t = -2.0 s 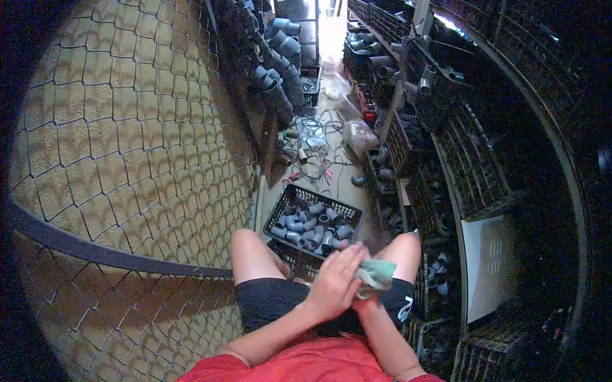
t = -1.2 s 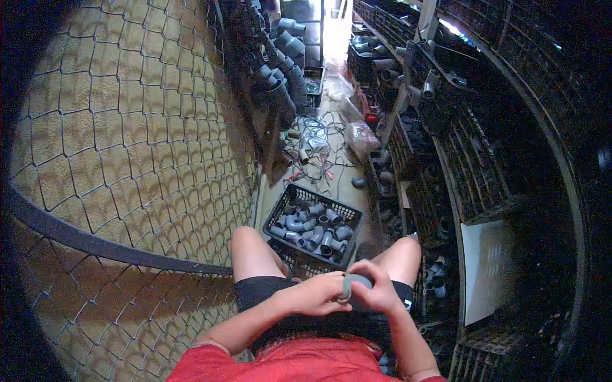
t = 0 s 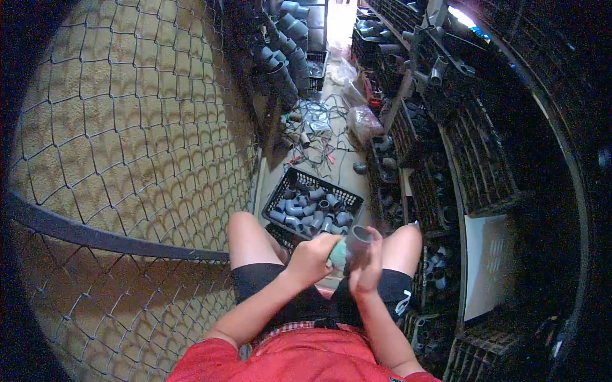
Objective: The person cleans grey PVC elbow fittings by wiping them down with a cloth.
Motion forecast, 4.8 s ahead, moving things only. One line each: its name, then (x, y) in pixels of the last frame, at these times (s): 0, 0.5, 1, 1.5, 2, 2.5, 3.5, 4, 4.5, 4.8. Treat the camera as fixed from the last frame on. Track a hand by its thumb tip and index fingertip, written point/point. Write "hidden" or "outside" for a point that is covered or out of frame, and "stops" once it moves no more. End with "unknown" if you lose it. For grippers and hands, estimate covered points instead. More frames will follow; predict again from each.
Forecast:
green cloth: (338, 255) (350, 265) (344, 267) (314, 236) (330, 240) (326, 241) (352, 255) (330, 262) (334, 250) (336, 254)
grey PVC elbow fitting: (358, 245) (370, 259) (354, 263) (311, 220) hidden hidden hidden hidden hidden hidden
grey PVC elbow fitting: hidden hidden hidden hidden hidden (498, 296) (366, 265) (347, 270) (347, 263) (344, 270)
left hand: (334, 260)/(341, 240) (356, 264)/(351, 259) (348, 272)/(344, 269) (317, 229)/(319, 237) (332, 231)/(334, 237) (330, 232)/(331, 238) (354, 276)/(354, 250) (344, 292)/(346, 284) (341, 273)/(342, 262) (339, 279)/(341, 262)
right hand: (377, 240)/(370, 228) (396, 236)/(385, 251) (354, 235)/(351, 246) (501, 257)/(509, 254) (507, 285)/(520, 284) (497, 289)/(509, 288) (370, 262)/(366, 247) (347, 272)/(345, 257) (347, 255)/(341, 248) (347, 254)/(339, 246)

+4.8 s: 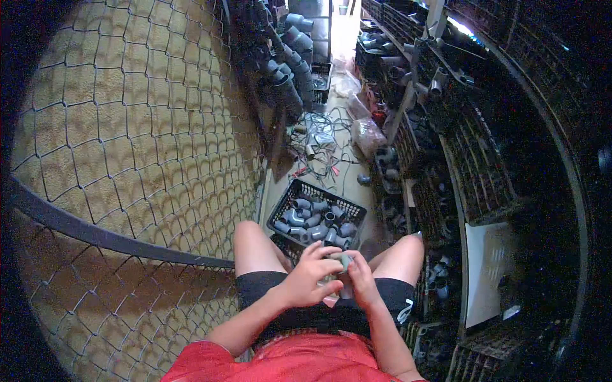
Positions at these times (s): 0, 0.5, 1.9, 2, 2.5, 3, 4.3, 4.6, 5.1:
green cloth: (338, 262) (337, 264) (339, 244) (340, 244) (316, 246) (316, 239) (334, 266) (347, 270) (347, 272)
grey PVC elbow fitting: (346, 277) (343, 277) (353, 249) (355, 247) (318, 233) hidden hidden hidden hidden
grey PVC elbow fitting: hidden hidden hidden hidden hidden (500, 284) (341, 273) (347, 284) (348, 295)
left hand: (341, 286)/(344, 269) (342, 288)/(345, 277) (352, 248)/(346, 225) (351, 250)/(348, 231) (312, 224)/(318, 238) (315, 222)/(319, 230) (336, 269)/(339, 258) (351, 274)/(341, 255) (346, 297)/(339, 285)
right hand: (350, 262)/(342, 254) (344, 265)/(335, 261) (363, 243)/(361, 236) (365, 244)/(362, 234) (497, 260)/(510, 255) (495, 283)/(514, 280) (350, 261)/(340, 263) (345, 268)/(335, 263) (355, 273)/(340, 275)

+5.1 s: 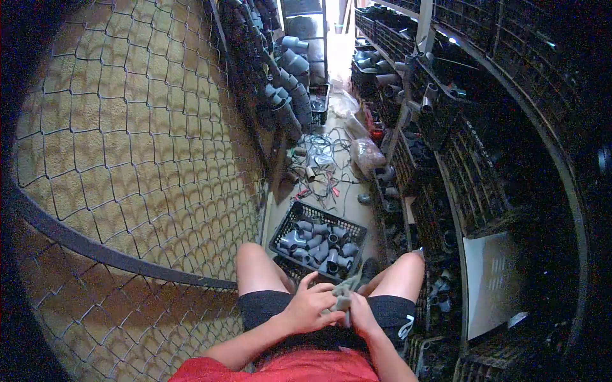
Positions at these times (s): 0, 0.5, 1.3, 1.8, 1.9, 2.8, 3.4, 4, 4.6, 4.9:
green cloth: (343, 291) (331, 305) (337, 289) (350, 265) (342, 271) (346, 319) (328, 280) (333, 267) (330, 269) (353, 263)
grey PVC elbow fitting: (346, 313) (341, 310) (349, 300) (370, 265) (362, 270) (354, 286) hidden hidden hidden hidden
grey PVC elbow fitting: hidden hidden hidden hidden hidden hidden hidden hidden (502, 288) (385, 289)
left hand: (343, 315)/(336, 304) (339, 328)/(336, 321) (341, 304)/(337, 304) (346, 291)/(345, 265) (340, 287)/(346, 264) (348, 305)/(349, 300) (326, 264)/(325, 272) (328, 257)/(327, 266) (329, 262)/(327, 263) (354, 278)/(353, 258)
right hand: (352, 292)/(338, 294) (344, 300)/(340, 300) (356, 287)/(347, 287) (376, 269)/(363, 260) (371, 273)/(364, 264) (376, 258)/(363, 268) (487, 266)/(487, 257) (526, 271)/(537, 276) (495, 288)/(513, 285) (407, 285)/(396, 278)

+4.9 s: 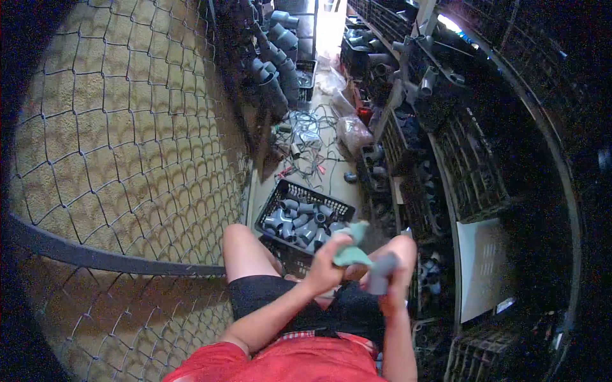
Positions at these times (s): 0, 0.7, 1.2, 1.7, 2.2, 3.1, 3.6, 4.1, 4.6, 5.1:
green cloth: (351, 246) (331, 267) (335, 285) (329, 243) (340, 259) (330, 278) (332, 283) (333, 268) (332, 274) (343, 268)
grey PVC elbow fitting: (382, 272) (343, 275) (351, 281) (345, 262) (359, 268) (349, 276) (349, 276) (366, 247) (349, 268) (360, 274)
left hand: (352, 262)/(350, 241) (341, 290)/(347, 284) (326, 295)/(331, 287) (330, 269)/(338, 245) (336, 288)/(349, 264) (336, 282)/(335, 273) (342, 289)/(342, 281) (339, 273)/(341, 253) (338, 282)/(344, 274) (344, 276)/(350, 272)
right hand: (405, 268)/(391, 260) (341, 269)/(340, 268) (355, 262)/(343, 276) (361, 251)/(347, 243) (366, 246)/(360, 240) (377, 248)/(367, 261) (362, 246)/(355, 255) (376, 241)/(371, 233) (346, 267)/(346, 257) (368, 260)/(354, 270)

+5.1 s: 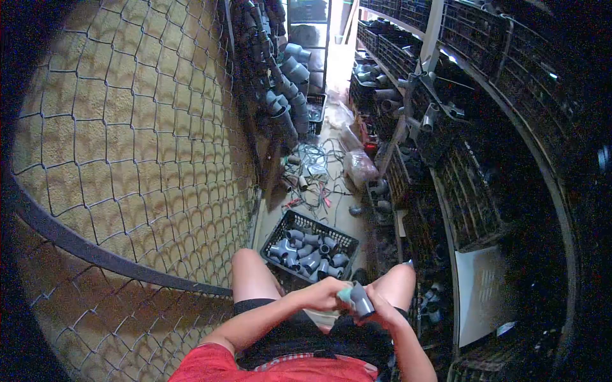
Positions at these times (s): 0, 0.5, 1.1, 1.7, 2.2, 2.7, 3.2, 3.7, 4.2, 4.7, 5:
green cloth: (344, 294) (303, 255) (307, 261) (355, 297) (337, 317) (334, 302) (334, 300) (333, 305) (337, 300) (333, 253) (331, 262)
grey PVC elbow fitting: hidden hidden hidden (368, 297) (350, 317) (352, 308) (346, 289) (353, 301) (350, 284) (342, 281) (337, 289)
left hand: (345, 302)/(351, 298) (309, 252)/(309, 255) (313, 259)/(312, 259) (361, 315)/(363, 289) (340, 327)/(345, 323) (342, 313)/(341, 306) (333, 304)/(340, 276) (341, 307)/(337, 309) (339, 303)/(337, 293) (342, 262)/(341, 245) (336, 258)/(338, 241)
right hand: (369, 287)/(355, 296) (527, 274)/(535, 279) (508, 268)/(523, 273) (368, 294)/(368, 282) (347, 303)/(336, 303) (362, 293)/(347, 293) (360, 288)/(350, 278) (374, 279)/(364, 288) (366, 275)/(362, 267) (343, 279)/(350, 261) (344, 281)/(350, 264)

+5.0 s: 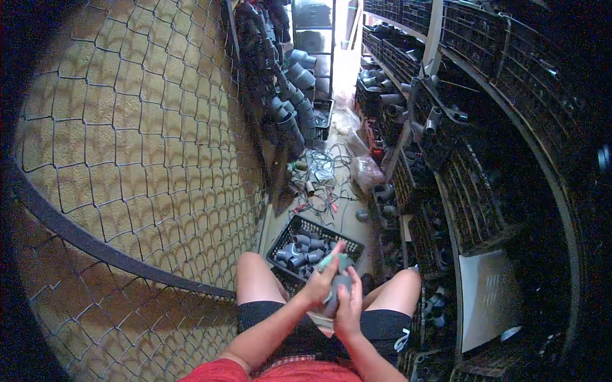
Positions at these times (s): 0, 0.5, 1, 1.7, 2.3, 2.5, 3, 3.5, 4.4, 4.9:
green cloth: (333, 265) (362, 270) (343, 305) (338, 287) (305, 258) (308, 258) (303, 264) (306, 265) (316, 264) (339, 269)
grey PVC elbow fitting: (338, 291) (358, 288) (355, 292) (352, 297) hidden hidden hidden hidden hidden hidden
grey PVC elbow fitting: hidden hidden hidden hidden hidden hidden hidden hidden (494, 292) (360, 252)
left hand: (337, 261)/(340, 244) (367, 293)/(356, 265) (353, 325)/(372, 295) (347, 299)/(348, 285) (310, 257)/(306, 252) (310, 256)/(307, 250) (310, 263)/(308, 258) (313, 263)/(311, 258) (322, 264)/(322, 257) (348, 298)/(346, 277)
right hand: (345, 284)/(351, 267) (365, 281)/(355, 275) (344, 296)/(335, 292) (361, 282)/(356, 277) (530, 286)/(536, 294) (524, 282)/(532, 289) (520, 280)/(531, 285) (512, 281)/(527, 282) (489, 292)/(507, 296) (352, 259)/(356, 251)

